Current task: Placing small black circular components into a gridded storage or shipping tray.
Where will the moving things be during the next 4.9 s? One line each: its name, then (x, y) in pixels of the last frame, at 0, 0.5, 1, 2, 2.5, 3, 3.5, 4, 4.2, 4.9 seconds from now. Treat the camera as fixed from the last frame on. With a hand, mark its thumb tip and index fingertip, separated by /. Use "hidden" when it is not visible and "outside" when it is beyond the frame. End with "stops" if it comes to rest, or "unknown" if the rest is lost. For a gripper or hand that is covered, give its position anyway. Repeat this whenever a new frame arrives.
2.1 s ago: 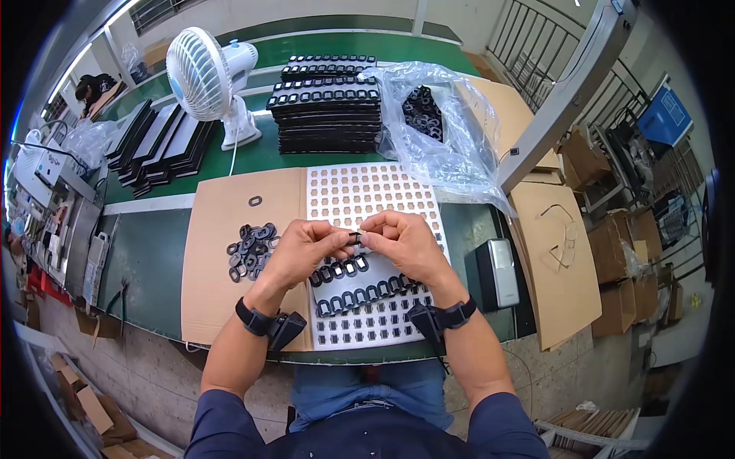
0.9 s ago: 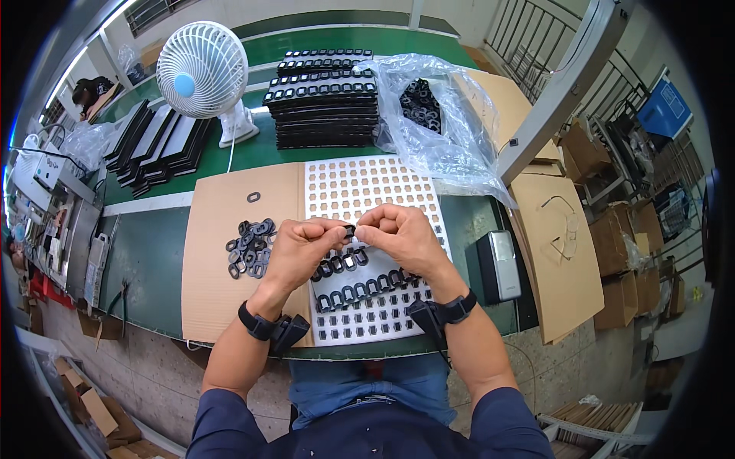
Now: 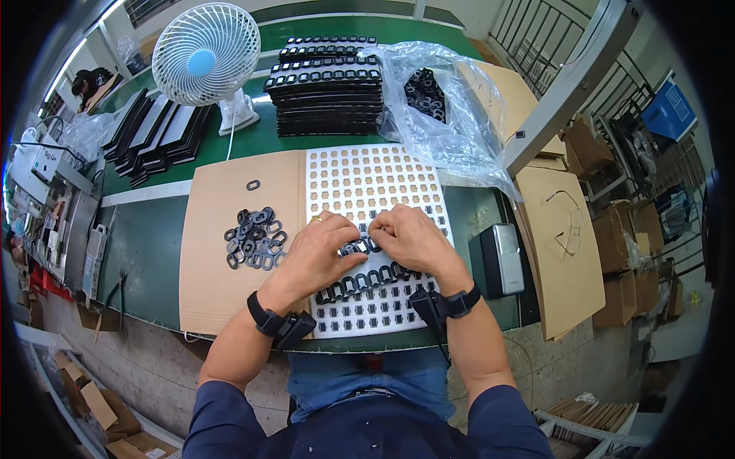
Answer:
black oval ring component: (253, 185) (253, 185) (256, 183) (314, 201) (343, 209) (359, 203) (351, 200) (359, 216) stops
small rectangular lens insert: hidden hidden hidden hidden hidden hidden (406, 195) (362, 220) stops
left hand: (362, 258)/(357, 240) (340, 232)/(335, 217) (248, 194)/(248, 195) (310, 199)/(314, 199) (327, 204)/(328, 206) (351, 208)/(350, 209) (346, 203)/(346, 199) (355, 219)/(352, 214) stops
right hand: (375, 234)/(376, 231) (382, 223)/(382, 221) (437, 200)/(439, 200) (435, 207)/(439, 211) (431, 206)/(439, 210) (431, 203)/(438, 207) (411, 187)/(404, 192) (370, 213)/(368, 216) (371, 212)/(371, 215) (370, 212)/(366, 210)

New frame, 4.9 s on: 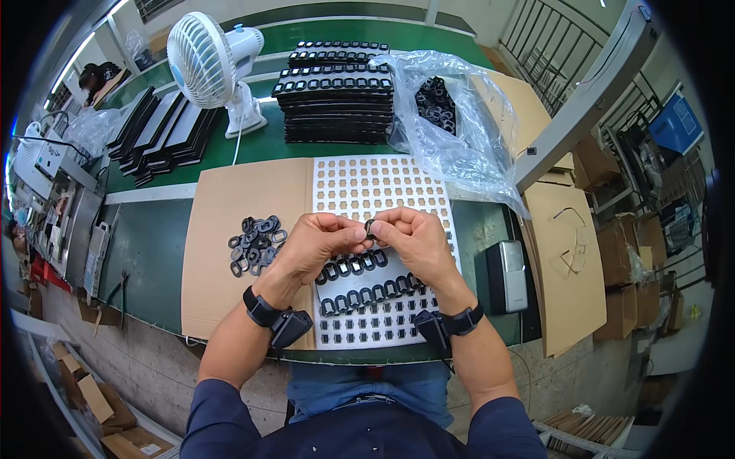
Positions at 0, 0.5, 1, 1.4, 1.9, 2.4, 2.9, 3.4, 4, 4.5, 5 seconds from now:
black oval ring component: (371, 228) (373, 231) (373, 230) (370, 231) (376, 245) (382, 256) (392, 255) stops
black oval ring component: hidden hidden hidden hidden hidden hidden hidden hidden (277, 220) (323, 212) (360, 232)
small rectangular lens insert: (371, 231) (373, 232) (373, 230) (370, 231) (376, 245) (383, 256) (392, 253) (392, 253) (392, 253) (392, 253) hidden
small rectangular lens insert: hidden hidden hidden hidden hidden hidden hidden hidden hidden (404, 219) (376, 234)
left hand: (361, 231)/(363, 229) (363, 234)/(365, 231) (365, 235)/(366, 226) (359, 229)/(361, 219) (367, 243)/(368, 247) (372, 257)/(370, 254) (332, 214)/(334, 212) (258, 199)/(257, 191) (266, 219)/(260, 208) (314, 213)/(310, 220) (350, 238)/(350, 240)
right hand: (377, 225)/(374, 222) (376, 229)/(376, 226) (379, 228)/(381, 231) (374, 236)/(377, 245) (387, 246)/(393, 252) (400, 250)/(411, 257) (447, 215)/(454, 220) (435, 220)/(442, 222) (431, 221)/(442, 226) (409, 219)/(407, 220) (382, 232)/(380, 231)

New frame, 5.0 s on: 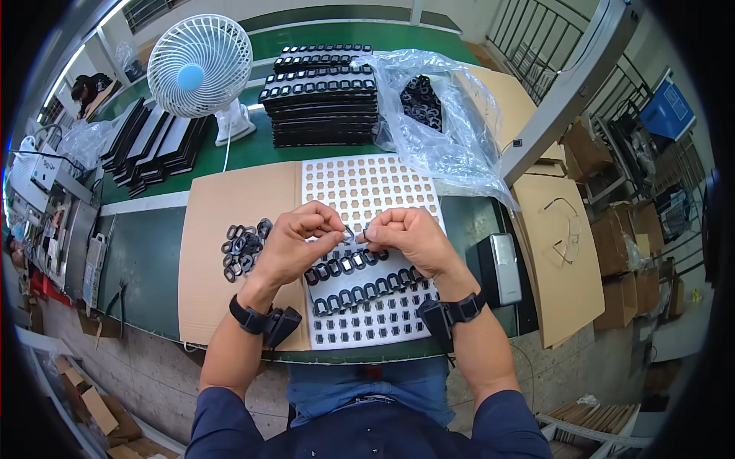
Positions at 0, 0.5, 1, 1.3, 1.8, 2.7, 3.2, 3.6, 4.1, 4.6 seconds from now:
black oval ring component: (349, 232) (352, 236) (348, 236) (351, 240) (352, 237) (356, 237) (356, 237) (364, 236) (393, 247) (391, 247)
small rectangular lens insert: (365, 233) (359, 238) (356, 233) (352, 239) (352, 237) (357, 231) (357, 231) (364, 236) (393, 247) (391, 247)
left hand: (340, 238)/(339, 240) (345, 239)/(344, 220) (345, 238)/(348, 225) (344, 237)/(348, 228) (345, 233)/(349, 227) (348, 235)/(352, 230) (349, 238)/(352, 232) (351, 233)/(355, 228) (338, 224)/(342, 220) (335, 223)/(337, 220)
right hand: (370, 230)/(369, 230) (367, 233)/(366, 233) (365, 235)/(364, 231) (361, 242)/(359, 235) (359, 241)/(358, 228) (360, 241)/(360, 226) (359, 238)/(360, 228) (372, 236)/(377, 240) (399, 243)/(411, 248) (408, 233)/(417, 236)

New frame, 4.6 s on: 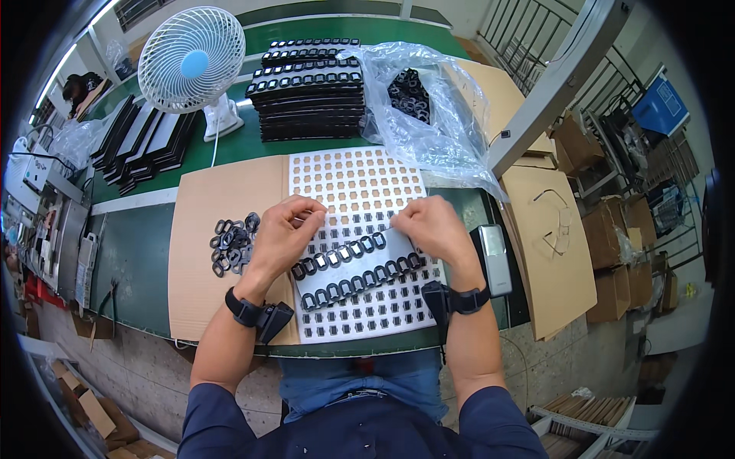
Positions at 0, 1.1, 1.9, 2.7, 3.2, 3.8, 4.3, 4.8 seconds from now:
black oval ring component: hidden hidden (309, 217) (338, 232) (344, 233) (339, 232) (341, 228) (339, 221)
small rectangular lens insert: hidden hidden (389, 205) (342, 231) (344, 231) (339, 232) (341, 228) (339, 221)
left hand: (322, 216)/(325, 213) (254, 216)/(248, 199) (306, 203)/(306, 200) (328, 229)/(329, 224) (328, 224)/(327, 219) (329, 230)/(321, 210) (336, 230)/(330, 216) (330, 222)/(314, 197)
right hand: (396, 226)/(405, 229) (395, 212)/(406, 212) (396, 202)/(392, 201) (351, 232)/(351, 223) (351, 230)/(351, 223) (353, 229)/(352, 223) (350, 226)/(353, 219) (357, 213)/(356, 215)

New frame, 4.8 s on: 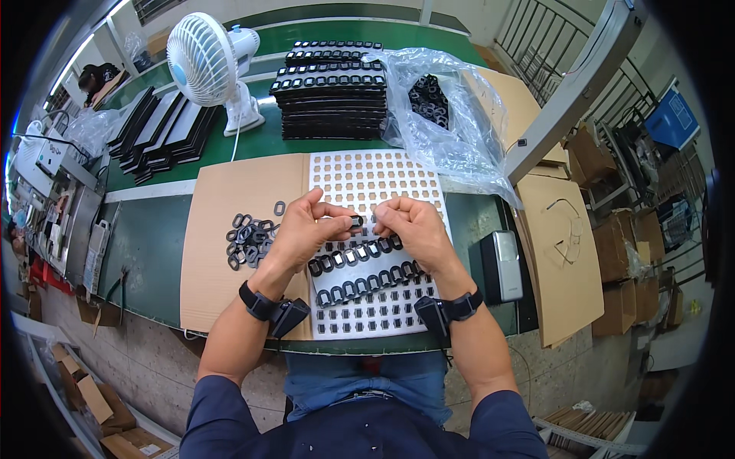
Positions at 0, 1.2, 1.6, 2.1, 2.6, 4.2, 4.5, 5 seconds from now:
black oval ring component: (357, 220) (408, 238) stops
black oval ring component: (279, 208) (279, 208) (279, 208) (281, 207) (316, 202) (352, 225) stops
small rectangular lens insert: (357, 220) (408, 238) stops
left hand: (349, 221)/(332, 196) (341, 210)/(335, 201) (274, 191)/(265, 186) (279, 208)/(269, 208) (317, 198)/(315, 205) (347, 223)/(349, 225) stops
right hand: (375, 213)/(374, 215) (409, 227)/(413, 228) (425, 215)/(429, 216) (441, 212)/(444, 214) (402, 215)/(412, 217) (366, 226)/(364, 218) (361, 226)/(361, 220) (360, 228)/(364, 227)

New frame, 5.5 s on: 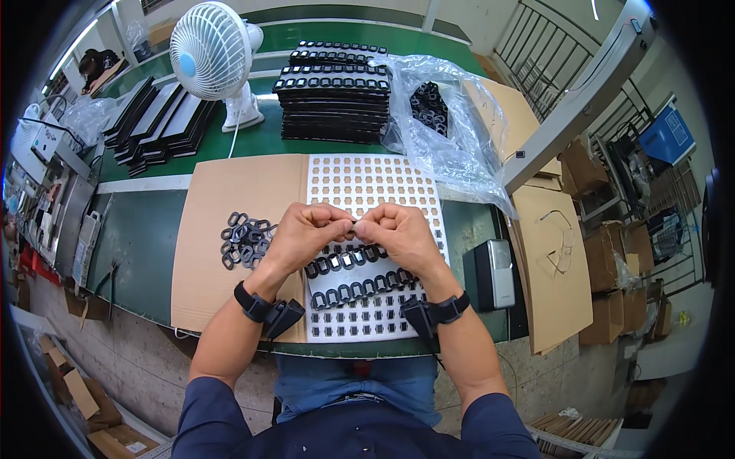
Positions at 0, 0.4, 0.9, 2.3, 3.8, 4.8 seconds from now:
flat silver tray plate: (359, 275) (359, 275) (359, 275) (359, 275) (329, 24) (318, 49)
black oval ring component: (353, 229) (354, 224) (352, 219) (415, 237) hidden hidden
left hand: (348, 224)/(351, 223) (347, 222)/(350, 217) (345, 220)/(346, 216) (342, 215)/(342, 214) (335, 196)/(333, 203) (336, 208)/(334, 217)
right hand: (363, 226)/(364, 226) (364, 225)/(361, 218) (363, 223)/(360, 215) (413, 236)/(412, 232) (349, 40)/(347, 11) (344, 65)/(336, 33)

